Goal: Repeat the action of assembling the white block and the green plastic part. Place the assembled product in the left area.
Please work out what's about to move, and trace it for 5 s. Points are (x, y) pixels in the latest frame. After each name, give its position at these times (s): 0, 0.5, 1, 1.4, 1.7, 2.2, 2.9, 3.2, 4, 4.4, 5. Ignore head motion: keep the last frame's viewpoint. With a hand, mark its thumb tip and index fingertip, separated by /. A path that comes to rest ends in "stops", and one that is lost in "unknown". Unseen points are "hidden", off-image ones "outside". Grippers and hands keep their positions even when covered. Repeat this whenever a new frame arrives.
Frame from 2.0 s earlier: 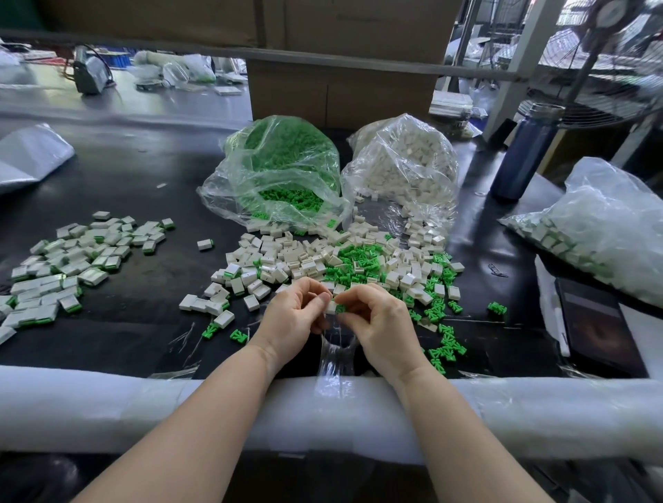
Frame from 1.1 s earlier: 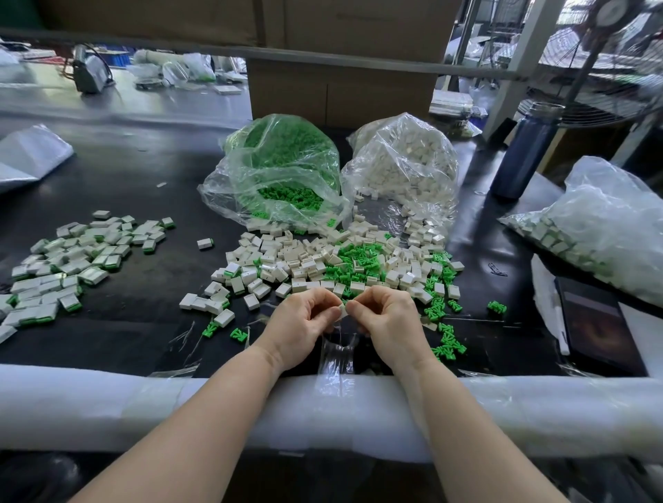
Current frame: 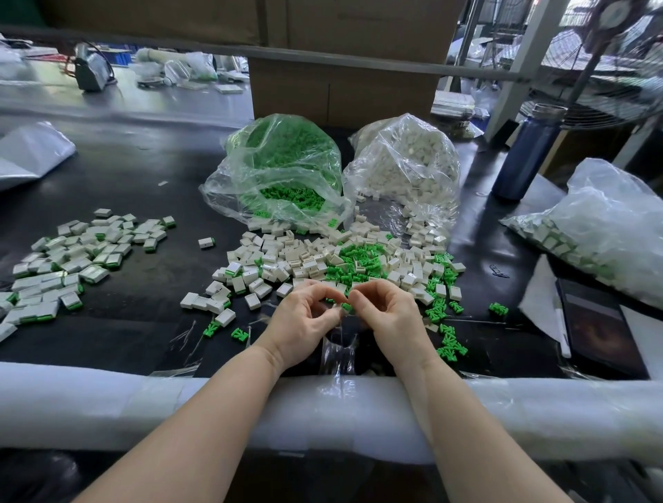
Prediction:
white block: (343, 306) hidden hidden hidden hidden hidden hidden hidden (339, 299) (343, 303) (286, 283)
green plastic clip: (347, 307) hidden hidden hidden hidden hidden hidden hidden (341, 294) (345, 300) hidden
left hand: (344, 307)/(349, 302) (343, 314)/(355, 304) (344, 314)/(356, 308) (345, 319)/(357, 313) (343, 319)/(357, 310) (347, 319)/(356, 310) (341, 317)/(353, 311) (344, 315)/(353, 309) (343, 298)/(346, 294) (346, 309)/(349, 303) (293, 286)/(282, 261)
right hand: (345, 292)/(346, 296) (338, 298)/(332, 309) (335, 302)/(330, 310) (334, 306)/(331, 310) (335, 304)/(332, 308) (334, 301)/(332, 312) (333, 301)/(333, 313) (332, 300)/(331, 312) (343, 291)/(340, 288) (346, 299)/(349, 303) (403, 281)/(395, 279)

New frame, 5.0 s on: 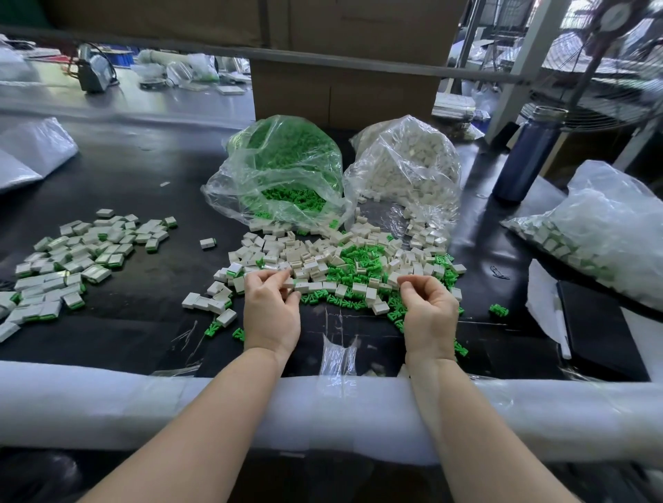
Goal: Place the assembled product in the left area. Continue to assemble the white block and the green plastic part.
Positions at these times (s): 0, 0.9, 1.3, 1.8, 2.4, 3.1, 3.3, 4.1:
white block: (287, 284) (273, 287) stops
white block: (371, 295) (371, 295) (371, 295) (371, 300) (369, 302) (364, 306) (364, 306) (339, 298)
left hand: (294, 287)/(283, 262) (342, 308)/(338, 282) (366, 327)/(370, 299) (375, 335)/(381, 311) (380, 345)/(393, 329) (373, 331)/(365, 313) (365, 323)/(360, 308) (333, 302)/(336, 288)
right hand: (403, 282)/(396, 280) (413, 318)/(399, 279) (408, 315)/(395, 280) (393, 300)/(398, 272) (394, 294)/(396, 271) (388, 294)/(384, 282) (381, 299)/(372, 292) (350, 302)/(342, 292)

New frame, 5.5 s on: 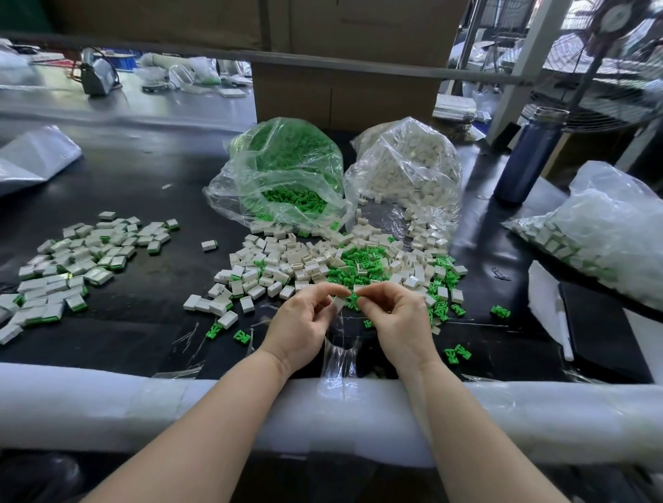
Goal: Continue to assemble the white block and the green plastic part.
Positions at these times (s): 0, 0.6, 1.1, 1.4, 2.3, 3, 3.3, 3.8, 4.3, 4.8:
white block: (338, 304) (341, 303) (342, 306) (342, 308) (343, 323) (340, 305) (346, 304) (343, 310) (345, 310) (339, 311)
left hand: (339, 303)/(353, 294) (338, 300)/(344, 296) (341, 304)/(345, 301) (339, 305)/(346, 300) (342, 317)/(351, 315) (335, 301)/(344, 300) (344, 303)/(346, 305) (341, 309)/(347, 308) (344, 311)/(350, 310) (343, 314)/(345, 311)
right hand: (355, 297)/(353, 292) (350, 302)/(351, 300) (349, 304)/(350, 301) (346, 306)/(345, 304) (343, 321)/(349, 314) (357, 313)/(342, 298) (350, 303)/(347, 297) (347, 303)/(348, 310) (346, 304)/(348, 311) (340, 310)/(346, 314)

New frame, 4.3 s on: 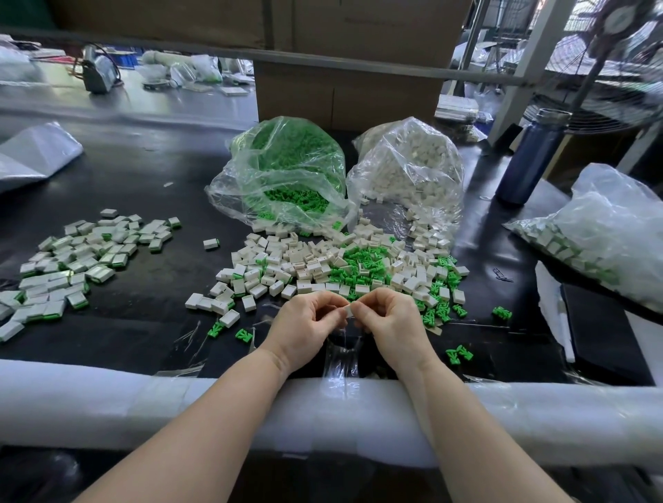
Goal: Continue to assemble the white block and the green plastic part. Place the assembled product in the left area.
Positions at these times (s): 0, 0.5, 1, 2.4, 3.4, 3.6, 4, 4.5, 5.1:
white block: (347, 310) (341, 311) hidden hidden (342, 304) (346, 309) (315, 293) (300, 295) (282, 298)
green plastic clip: hidden hidden hidden hidden (343, 300) (346, 306) (322, 291) (306, 297) (286, 305)
left hand: (347, 311)/(353, 310) (346, 314)/(347, 311) (346, 313)/(352, 304) (349, 325)/(359, 314) (343, 305)/(349, 300) (348, 311)/(351, 306) (321, 291)/(323, 279) (344, 304)/(341, 279) (384, 347)/(395, 337)
right hand: (349, 304)/(350, 311) (342, 309)/(348, 314) (336, 304)/(328, 308) (342, 309)/(342, 327) (349, 296)/(343, 293) (346, 308)/(348, 306) (375, 286)/(372, 295) (410, 281)/(398, 279) (417, 279)/(404, 273)

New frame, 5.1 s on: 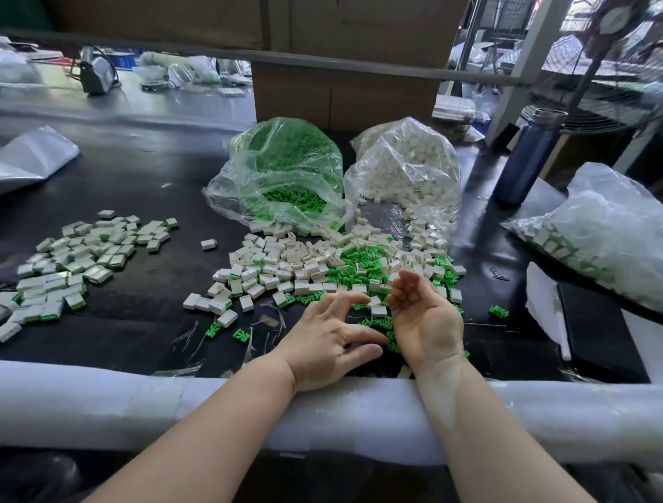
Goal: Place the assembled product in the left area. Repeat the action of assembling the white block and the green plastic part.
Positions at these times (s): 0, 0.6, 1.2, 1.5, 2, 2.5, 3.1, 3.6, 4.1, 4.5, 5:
white block: (374, 302) (374, 302) (370, 299) (359, 302) (339, 310) (341, 304) (344, 312) (343, 321) (340, 313) (340, 304) (344, 307)
left hand: (381, 346)/(392, 336) (374, 340)/(384, 314) (368, 330)/(374, 315) (348, 312)/(350, 294) (335, 308)/(340, 304) (344, 303)/(344, 301) (339, 309)/(348, 305) (341, 317)/(349, 313) (346, 314)/(348, 297) (341, 298)/(343, 301) (345, 308)/(350, 311)
right hand: (414, 278)/(400, 272) (388, 286)/(383, 286) (371, 297)/(382, 296) (359, 299)/(365, 299) (355, 317)/(343, 311) (352, 303)/(350, 294) (348, 310)/(350, 306) (346, 320)/(350, 314) (350, 304)/(350, 303) (361, 299)/(351, 289) (349, 300)/(349, 304)

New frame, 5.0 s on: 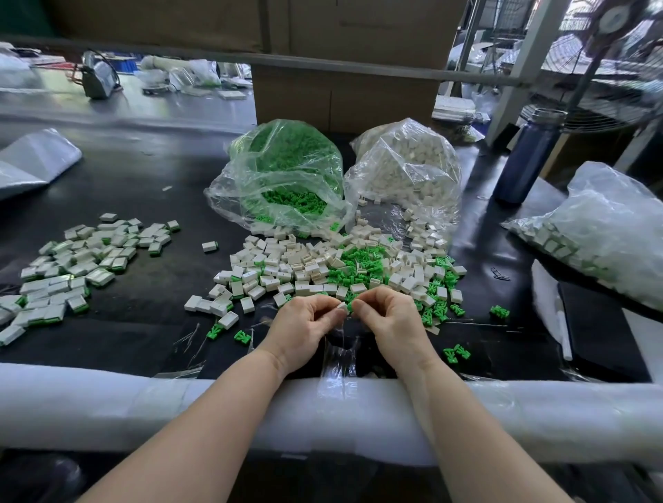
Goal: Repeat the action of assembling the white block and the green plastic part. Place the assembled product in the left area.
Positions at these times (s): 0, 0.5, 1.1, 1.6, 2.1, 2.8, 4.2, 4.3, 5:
green plastic clip: hidden hidden hidden hidden hidden (356, 319) (356, 319) (356, 318) (354, 299)
left hand: (345, 309)/(351, 312) (348, 310)/(354, 308) (351, 314)/(356, 306) (349, 322)/(359, 314) (348, 324)/(361, 316) (350, 312)/(353, 308) (301, 292)/(305, 277) (301, 293)/(305, 280) (328, 296)/(335, 273)
right hand: (349, 301)/(350, 305) (342, 306)/(345, 309) (338, 299)/(331, 312) (340, 307)/(332, 315) (341, 308)/(339, 321) (346, 305)/(348, 307) (362, 305)/(358, 302) (357, 310)/(355, 303) (355, 302)/(348, 294)

